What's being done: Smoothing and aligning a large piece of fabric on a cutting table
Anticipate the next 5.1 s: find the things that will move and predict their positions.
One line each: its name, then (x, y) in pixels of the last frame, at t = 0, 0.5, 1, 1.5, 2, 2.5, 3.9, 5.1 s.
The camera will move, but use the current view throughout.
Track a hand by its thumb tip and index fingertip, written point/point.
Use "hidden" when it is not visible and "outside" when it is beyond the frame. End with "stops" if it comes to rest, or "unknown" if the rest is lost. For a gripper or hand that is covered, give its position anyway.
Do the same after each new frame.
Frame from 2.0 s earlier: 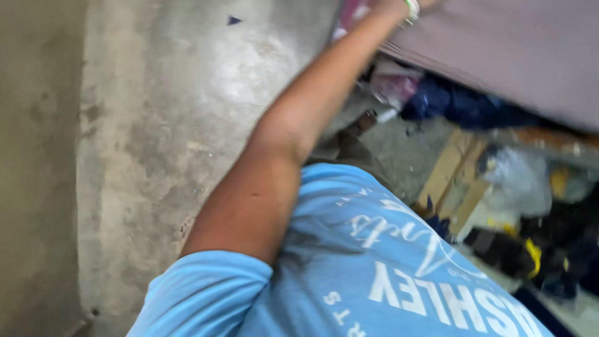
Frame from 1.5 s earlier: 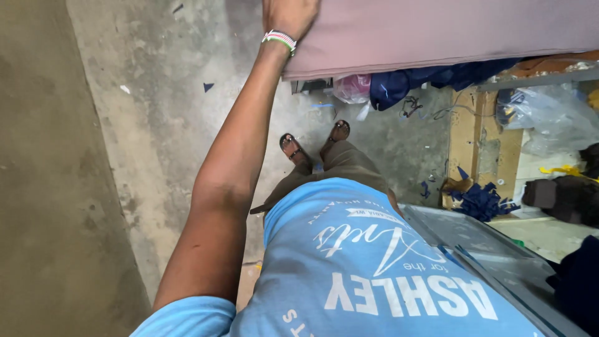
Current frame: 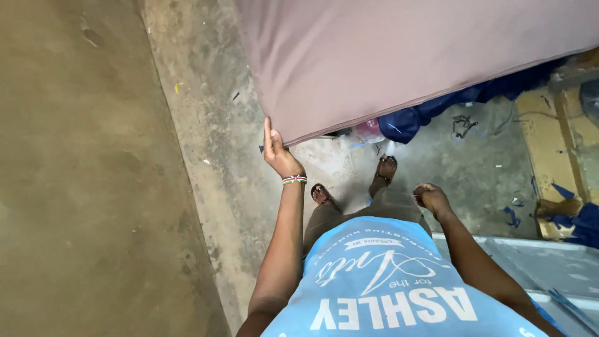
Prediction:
left hand: (274, 132)/(264, 120) (276, 144)/(267, 128) (290, 173)/(274, 147) (290, 190)/(297, 181) (272, 220)/(289, 207) (279, 283)/(301, 269) (266, 269)/(289, 255) (217, 233)/(232, 249)
right hand: (417, 189)/(416, 188) (402, 188)/(399, 185) (374, 204)/(378, 203) (368, 208)/(371, 216) (373, 204)/(374, 205) (367, 215)/(365, 216) (362, 216)/(361, 215) (361, 195)/(356, 195)

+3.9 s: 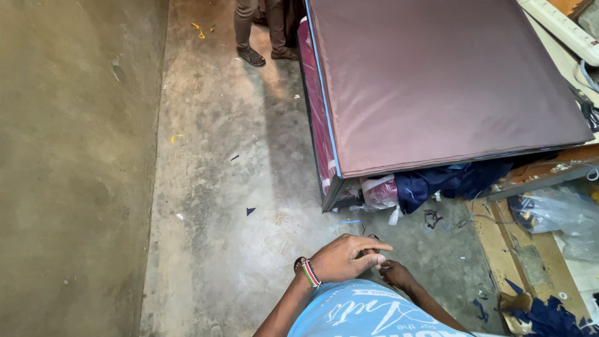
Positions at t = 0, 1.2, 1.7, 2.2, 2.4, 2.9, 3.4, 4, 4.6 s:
mauve fabric sheet: hidden (197, 40) (197, 40) (197, 40) (197, 40) (215, 142) (230, 180) (288, 165) (316, 178)
left hand: (383, 256)/(392, 251) (322, 222)/(323, 246) (274, 198)/(287, 218) (203, 167)/(207, 163) (130, 132)/(130, 127) (289, 206)/(278, 169) (296, 215)/(303, 221) (305, 225)/(313, 234) (252, 192)/(252, 201)
right hand: (380, 272)/(378, 271) (368, 257)/(362, 258) (359, 257)/(357, 254) (335, 211)/(331, 202) (353, 112)/(345, 97) (276, 154)/(269, 136) (321, 228)/(314, 197) (323, 232)/(321, 221) (399, 242)/(385, 231)

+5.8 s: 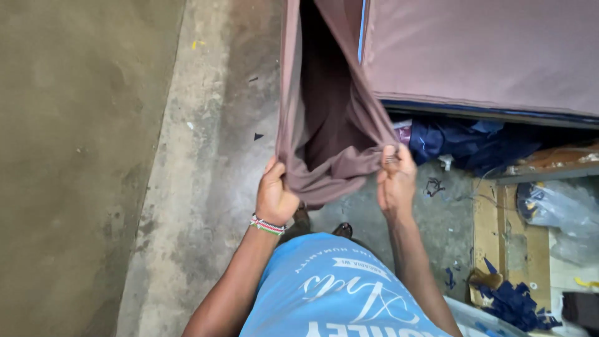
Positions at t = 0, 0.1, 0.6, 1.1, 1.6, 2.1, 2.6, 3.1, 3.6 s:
mauve fabric sheet: (328, 112) (333, 103) (325, 104) (333, 118) (365, 130) (349, 151) (331, 160) (321, 157) (336, 144)
left hand: (299, 164)/(296, 149) (291, 160)/(293, 148) (334, 168)/(331, 164) (325, 177)/(328, 176) (334, 187)/(337, 192) (329, 194)/(332, 196) (322, 195)/(327, 190) (316, 198)/(322, 190) (316, 189)/(318, 191)
right hand: (382, 153)/(380, 152) (388, 157)/(387, 167) (334, 199)/(341, 201) (349, 197)/(352, 194) (343, 207)/(347, 204) (345, 209)/(342, 203) (332, 208)/(334, 202) (324, 211)/(323, 208) (321, 213)/(325, 219)

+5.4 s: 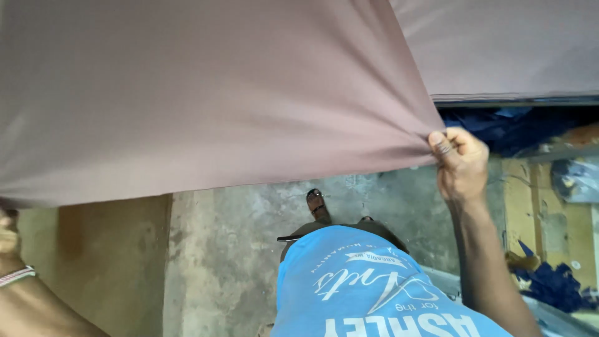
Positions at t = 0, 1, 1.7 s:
mauve fabric sheet: (215, 98) (513, 1) (511, 16)
left hand: (6, 215)/outside (335, 88)/(338, 87) (360, 80)/(359, 82)
right hand: (436, 131)/(438, 136) outside outside

